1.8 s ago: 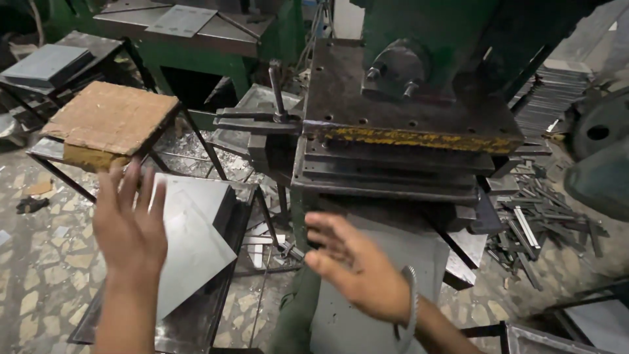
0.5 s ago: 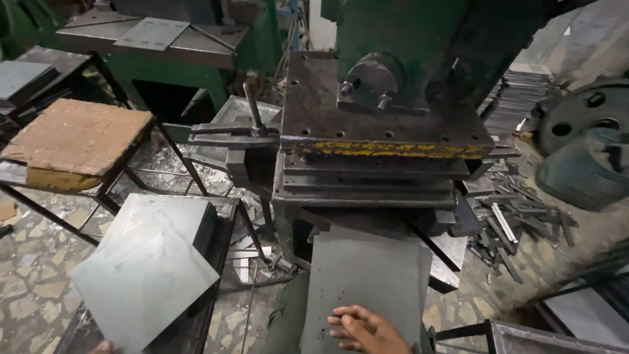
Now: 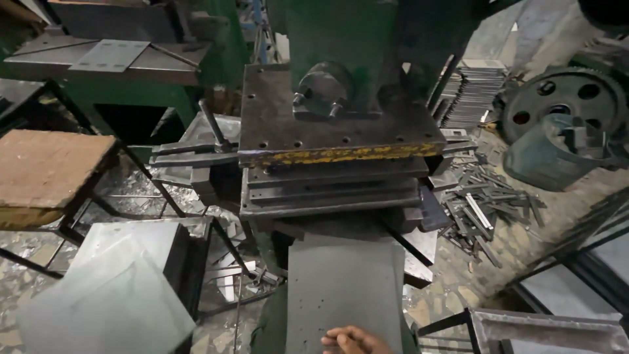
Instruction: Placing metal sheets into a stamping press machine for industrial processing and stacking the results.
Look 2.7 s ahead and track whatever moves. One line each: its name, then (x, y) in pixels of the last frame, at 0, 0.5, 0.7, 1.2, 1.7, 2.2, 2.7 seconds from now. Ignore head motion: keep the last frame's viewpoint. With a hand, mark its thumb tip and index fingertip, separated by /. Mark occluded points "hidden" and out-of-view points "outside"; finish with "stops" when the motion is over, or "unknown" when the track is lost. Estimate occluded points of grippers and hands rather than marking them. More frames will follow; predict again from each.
grey metal sheet: hidden (322, 261) (334, 226) (336, 195) (342, 196) stops
right hand: (342, 339)/(332, 337) (360, 328)/(352, 312) (366, 271)/(353, 273) (352, 200)/(355, 205) (361, 203)/(363, 207) (363, 201)/(366, 205) (365, 201)/(369, 205)

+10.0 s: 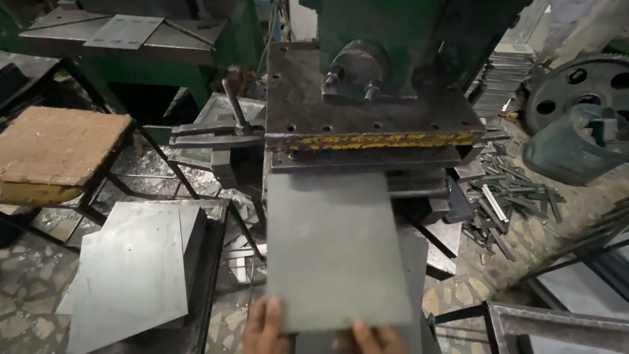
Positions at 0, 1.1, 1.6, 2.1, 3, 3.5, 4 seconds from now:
grey metal sheet: (336, 251) (364, 179) (368, 180) (365, 184) (385, 297) stops
grey metal sheet: (129, 280) (129, 280) (129, 280) (129, 280) (133, 266) (128, 266) (288, 264)
left hand: (274, 308)/(279, 300) (307, 194)/(314, 196) (313, 194)/(319, 195) (312, 194)/(321, 200) (181, 304)/(168, 274) (92, 313)/(80, 297) (234, 329)/(224, 300)
right hand: (359, 324)/(356, 308) (370, 184)/(373, 191) (376, 188)/(380, 192) (376, 189)/(378, 192) unknown

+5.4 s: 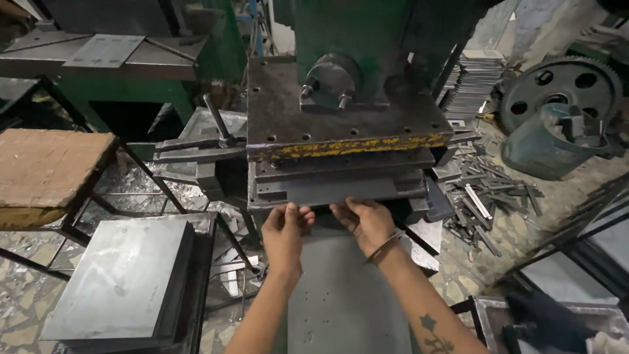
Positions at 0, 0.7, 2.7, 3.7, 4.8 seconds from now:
grey metal sheet: (340, 190) (342, 190) (367, 297) stops
grey metal sheet: (120, 278) (120, 278) (302, 277) (335, 190) (346, 190)
left hand: (289, 205)/(297, 207) (290, 205)/(302, 211) (233, 333)/(227, 322) (284, 203)/(287, 205) (294, 203)/(304, 207)
right hand: (348, 199)/(350, 200) (350, 197)/(353, 202) outside/(350, 318) (347, 195)/(348, 196) (358, 194)/(362, 196)

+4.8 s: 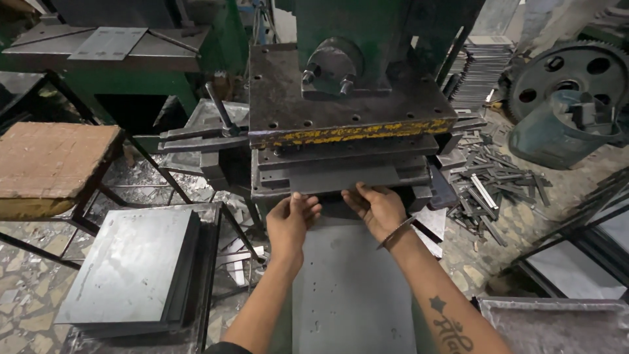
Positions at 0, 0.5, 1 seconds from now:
grey metal sheet: (343, 179) (347, 182) (363, 264)
grey metal sheet: (128, 265) (128, 265) (148, 255)
left hand: (294, 193)/(304, 197) (295, 211)/(309, 229) (113, 231)/(106, 243)
right hand: (358, 184)/(363, 186) (363, 184)/(363, 186) (403, 338)/(394, 337)

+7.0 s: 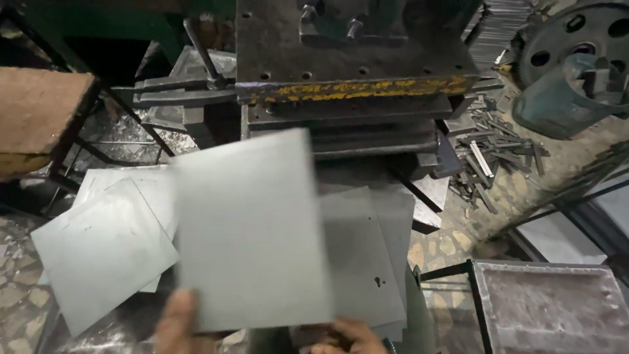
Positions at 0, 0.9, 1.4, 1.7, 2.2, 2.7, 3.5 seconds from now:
grey metal sheet: (251, 234) (331, 139) (341, 139) (343, 138) (342, 137) (343, 138) (339, 258)
right hand: (320, 347)/(315, 325) (343, 144)/(344, 147) (355, 142)/(358, 145) (358, 143)/(359, 146) (356, 140)/(358, 145) (356, 141)/(359, 145) (370, 324)/(362, 328)

